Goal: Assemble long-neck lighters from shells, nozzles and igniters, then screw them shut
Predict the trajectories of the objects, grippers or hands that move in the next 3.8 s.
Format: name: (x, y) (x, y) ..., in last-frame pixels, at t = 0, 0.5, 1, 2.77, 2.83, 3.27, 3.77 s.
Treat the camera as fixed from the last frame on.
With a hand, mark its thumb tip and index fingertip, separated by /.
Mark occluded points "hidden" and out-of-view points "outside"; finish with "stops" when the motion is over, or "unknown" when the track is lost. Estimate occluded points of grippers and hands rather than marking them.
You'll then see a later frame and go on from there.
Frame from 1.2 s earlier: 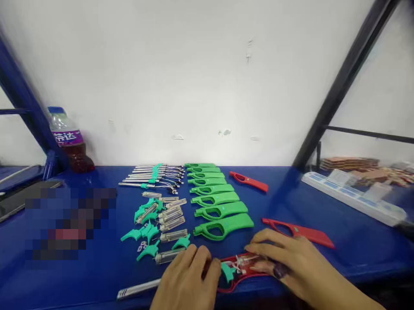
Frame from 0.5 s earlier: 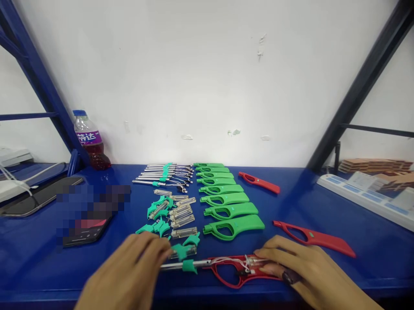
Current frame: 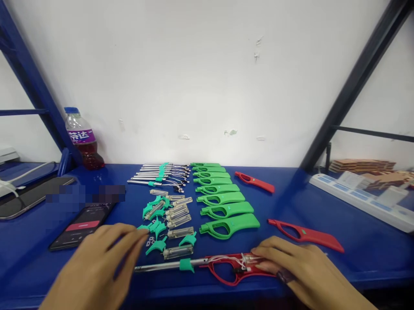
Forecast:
red lighter shell half with open interior: (238, 268) (249, 270) (251, 271) (243, 269) (243, 269) (243, 269) (248, 268)
teal plastic trigger: (142, 230) (130, 248) stops
clear lighter gas tank: (255, 259) (258, 257) (267, 257) (235, 248) (233, 248) (209, 249) (211, 249)
metal nozzle with teal slider and wired igniter: (183, 264) (173, 267) (180, 264) (188, 265) (188, 265) (188, 265) hidden
small dark-handled screwdriver: (285, 276) (289, 278) (299, 277) (264, 272) (260, 269) (275, 268) (290, 267)
left hand: (156, 245)/(160, 236) (211, 261)/(230, 257) (217, 262)/(234, 257) unknown
right hand: (283, 262)/(250, 258) (289, 263)/(256, 253) (294, 263)/(269, 249) (250, 247)/(236, 247) (250, 244)/(234, 246) (229, 249)/(211, 247) (278, 258)/(256, 248)

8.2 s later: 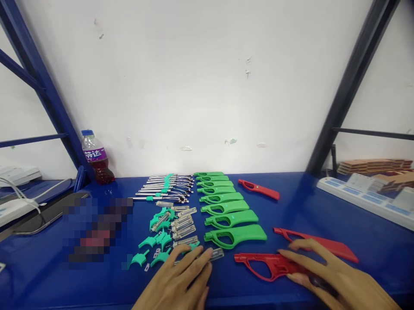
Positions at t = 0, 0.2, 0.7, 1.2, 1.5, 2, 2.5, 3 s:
red lighter shell half with open interior: (272, 265) (265, 262) (261, 263) stops
red lighter shell cover half: (316, 243) (316, 243) (313, 243) (293, 250) (278, 256) (260, 259) stops
clear lighter gas tank: (213, 255) (205, 252) (197, 249) (199, 248) (195, 250) stops
small dark-handled screwdriver: (317, 282) (307, 278) (375, 276) (357, 278) (343, 280) (313, 277) stops
left hand: (210, 280)/(216, 266) (196, 274)/(207, 261) (183, 270)/(203, 259) (180, 273)/(203, 255) (179, 273)/(198, 260) (178, 271)/(194, 262) stops
right hand: (294, 271)/(277, 253) (281, 267)/(268, 249) (338, 260)/(325, 240) unknown

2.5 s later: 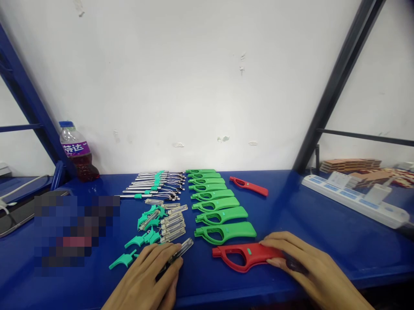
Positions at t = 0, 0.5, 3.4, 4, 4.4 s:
red lighter shell half with open interior: (249, 261) (249, 259) (242, 182) stops
red lighter shell cover half: (250, 254) (249, 253) (242, 180) stops
small dark-handled screwdriver: (295, 264) (295, 267) (271, 178) (271, 182) (270, 185)
left hand: (167, 271)/(185, 260) (167, 268)/(186, 259) (158, 270)/(186, 253) (190, 283)/(169, 222) (177, 255)/(158, 210)
right hand: (269, 255)/(259, 248) (268, 260)/(259, 248) (266, 179)/(267, 173) (265, 183)/(266, 177) (266, 176)/(268, 170)

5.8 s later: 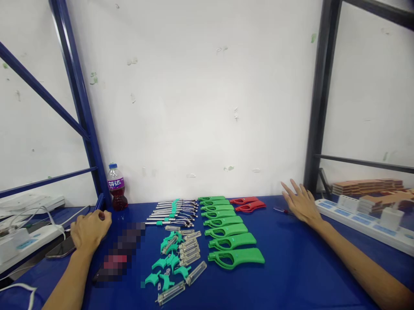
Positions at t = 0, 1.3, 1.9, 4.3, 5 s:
right hand: (283, 196)/(284, 187) (289, 197)/(292, 188) (284, 193)/(284, 184) (258, 210)/(255, 203) (258, 211)/(254, 204)

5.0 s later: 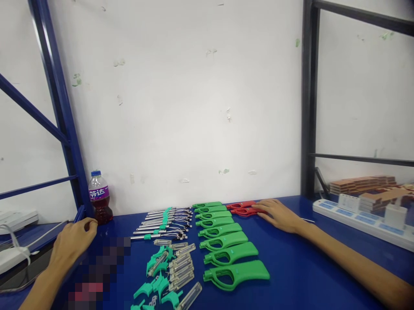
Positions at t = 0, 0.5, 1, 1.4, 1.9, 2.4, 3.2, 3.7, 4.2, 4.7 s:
red lighter shell cover half: (248, 210) (248, 210) (248, 211) (253, 216) (263, 224) stops
metal nozzle with teal slider and wired igniter: (150, 237) (150, 237) (150, 237) (150, 237) (150, 237) (150, 235) (150, 229) (143, 214) (140, 237) (141, 256)
right hand: (258, 217)/(253, 209) (258, 218)/(253, 209) (258, 216)/(254, 209) (265, 218)/(260, 212) (272, 223)/(269, 219) (259, 218)/(254, 211) (256, 215)/(252, 209) (253, 220)/(248, 212) (253, 222)/(249, 214) (253, 218)/(249, 212)

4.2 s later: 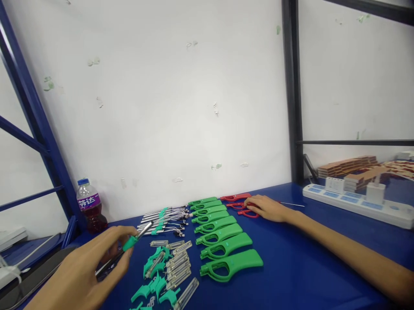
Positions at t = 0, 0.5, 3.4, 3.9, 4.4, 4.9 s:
red lighter shell half with open interior: (238, 206) (240, 203) outside outside outside outside
metal nozzle with teal slider and wired igniter: (131, 243) (134, 262) hidden hidden outside outside
left hand: (131, 249)/(132, 235) (131, 272)/(134, 254) unknown
right hand: (247, 213)/(243, 206) (247, 209)/(243, 204) outside outside outside outside

